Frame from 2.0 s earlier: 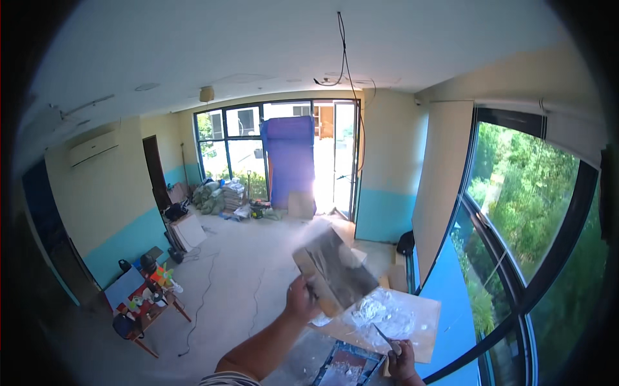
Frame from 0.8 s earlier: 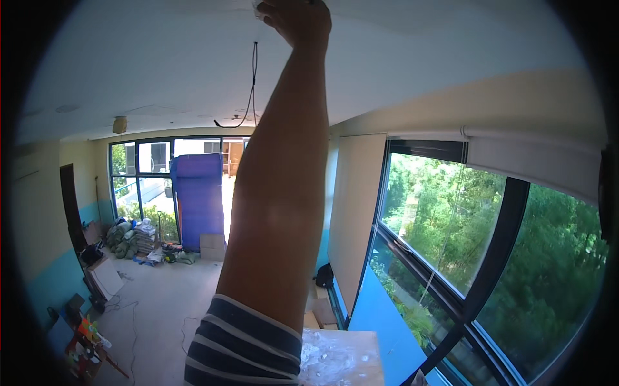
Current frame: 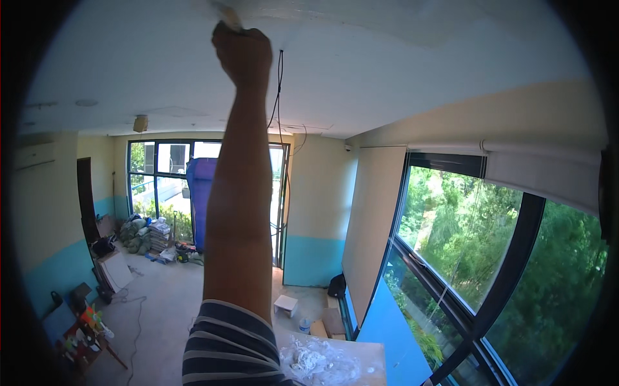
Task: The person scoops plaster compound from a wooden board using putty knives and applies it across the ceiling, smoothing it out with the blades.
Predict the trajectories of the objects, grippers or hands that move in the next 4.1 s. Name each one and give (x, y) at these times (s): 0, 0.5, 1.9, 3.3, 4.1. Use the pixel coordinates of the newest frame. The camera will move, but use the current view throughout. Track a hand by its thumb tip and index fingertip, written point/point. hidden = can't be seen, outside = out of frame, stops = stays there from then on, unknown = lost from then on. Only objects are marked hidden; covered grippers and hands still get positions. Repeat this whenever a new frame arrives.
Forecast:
wide wooden-handled putty knife: (226, 14) (292, 5) (410, 356) (354, 385) (345, 385)
smaller wooden-handled putty knife: hidden hidden (426, 385) outside (375, 382)
left hand: (250, 31)/(229, 25) (321, 17)/(283, 8) (402, 371)/(409, 360) (340, 381)/(348, 380) outside/(338, 384)
right hand: outside outside outside outside (380, 385)/(368, 383)

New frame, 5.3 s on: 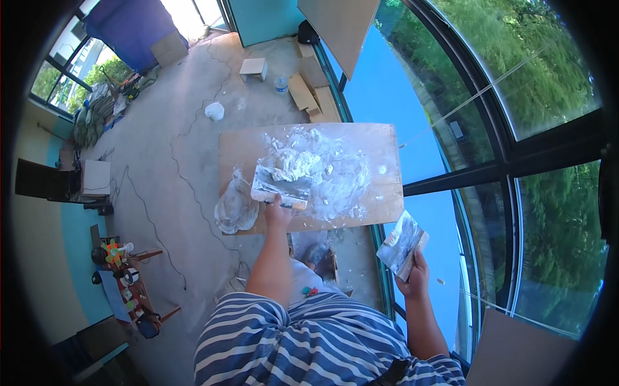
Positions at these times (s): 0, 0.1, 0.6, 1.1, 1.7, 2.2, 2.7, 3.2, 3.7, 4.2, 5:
wide wooden-handled putty knife: (281, 185) (268, 181) (327, 209) (388, 247) (415, 225) (415, 270) (425, 330) (428, 350) (428, 332) hidden hidden
smaller wooden-handled putty knife: (402, 244) (389, 238) (362, 198) (417, 248) (436, 288) (466, 301) (479, 331) (447, 375) (441, 341) hidden hidden
left hand: (264, 197)/(263, 191) (263, 191)/(264, 185) (318, 224)/(321, 207) (367, 262)/(379, 250) (402, 218)/(408, 215) (412, 264)/(415, 260) (424, 326)/(437, 318) (429, 347)/(443, 340) (425, 328)/(436, 320) unknown
right hand: (412, 247)/(400, 238) (404, 240)/(392, 233) (381, 197)/(366, 195) (432, 251)/(421, 242) (445, 290)/(436, 286) (467, 312)/(470, 298) (467, 345)/(481, 326) (445, 374)/(455, 374) (437, 347)/(442, 344) (426, 332)/(427, 334) (436, 352)/(438, 352)

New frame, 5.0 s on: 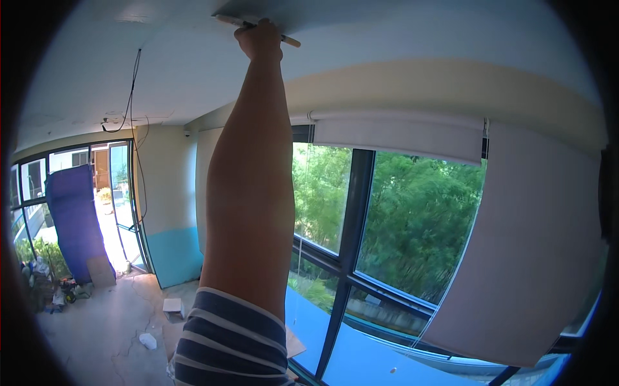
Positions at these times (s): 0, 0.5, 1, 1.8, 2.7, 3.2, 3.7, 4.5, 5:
wide wooden-handled putty knife: (255, 25) (310, 8) (422, 1) outside (539, 150) (427, 365) (390, 355) (361, 350) (362, 332)
smaller wooden-handled putty knife: hidden hidden hidden hidden (452, 381) (427, 375) (411, 359) (425, 338) (399, 346)
left hand: (267, 24)/(252, 26) outside (443, 5)/outside outside (547, 184)/(533, 172) (407, 379)/(423, 364) (368, 369)/(388, 357) (351, 346)/(354, 342) (350, 340)/(361, 334)
right hand: outside outside outside outside outside/(453, 383) (434, 365)/(430, 357) (420, 357)/(411, 350) (442, 341)/(432, 335) (413, 346)/(403, 342)

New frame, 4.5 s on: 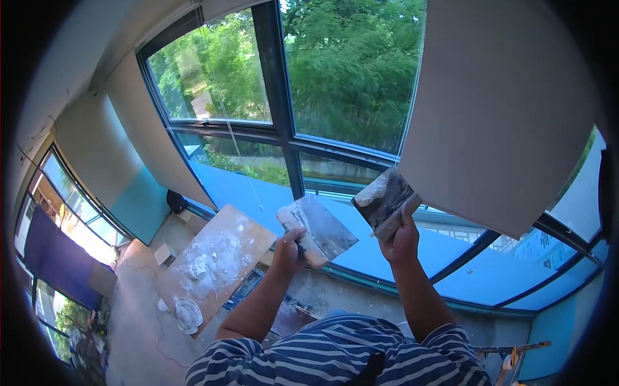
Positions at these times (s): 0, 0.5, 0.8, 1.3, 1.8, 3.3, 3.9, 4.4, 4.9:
wide wooden-handled putty knife: (316, 231) (302, 213) (291, 208) (174, 84) hidden hidden hidden hidden hidden
smaller wooden-handled putty knife: (386, 203) (358, 216) (357, 210) (401, 222) hidden hidden hidden hidden hidden
left hand: (303, 230)/(306, 222) (293, 227)/(301, 217) (280, 217)/(287, 210) (184, 105)/(176, 98) unknown
right hand: (408, 206)/(394, 197) (375, 213)/(362, 209) (373, 207)/(361, 203) (413, 221)/(404, 211) (458, 254)/(453, 244) (474, 279)/(467, 275) (477, 276)/(472, 271) (470, 274)/(467, 268) (467, 271)/(464, 263)

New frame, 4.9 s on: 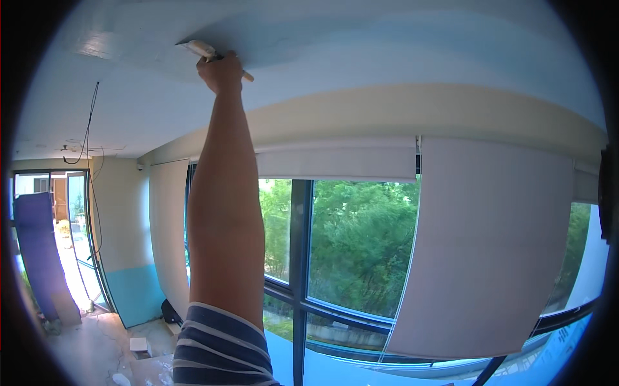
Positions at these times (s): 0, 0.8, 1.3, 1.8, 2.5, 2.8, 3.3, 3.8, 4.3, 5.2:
wide wooden-handled putty knife: (211, 54) (512, 30) (485, 327) outside outside outside outside outside (474, 300) outside
left hand: (232, 52)/(212, 58) (515, 38)/(482, 16) (480, 342)/(477, 329) outside outside outside outside outside (466, 314)/(467, 310) (342, 20)/(327, 4)
right hand: outside outside outside/(504, 385) outside unknown

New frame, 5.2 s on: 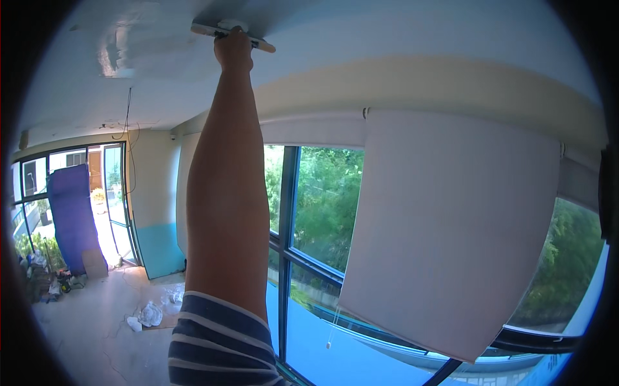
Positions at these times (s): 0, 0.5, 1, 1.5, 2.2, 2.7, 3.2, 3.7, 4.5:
wide wooden-handled putty knife: (233, 31) outside outside (248, 39) outside hidden (249, 42) outside (548, 245)
left hand: (253, 50)/(245, 41) outside outside (260, 34)/(244, 39) outside (551, 34)/(529, 5) (266, 41)/(247, 47) outside (537, 275)/(535, 260)

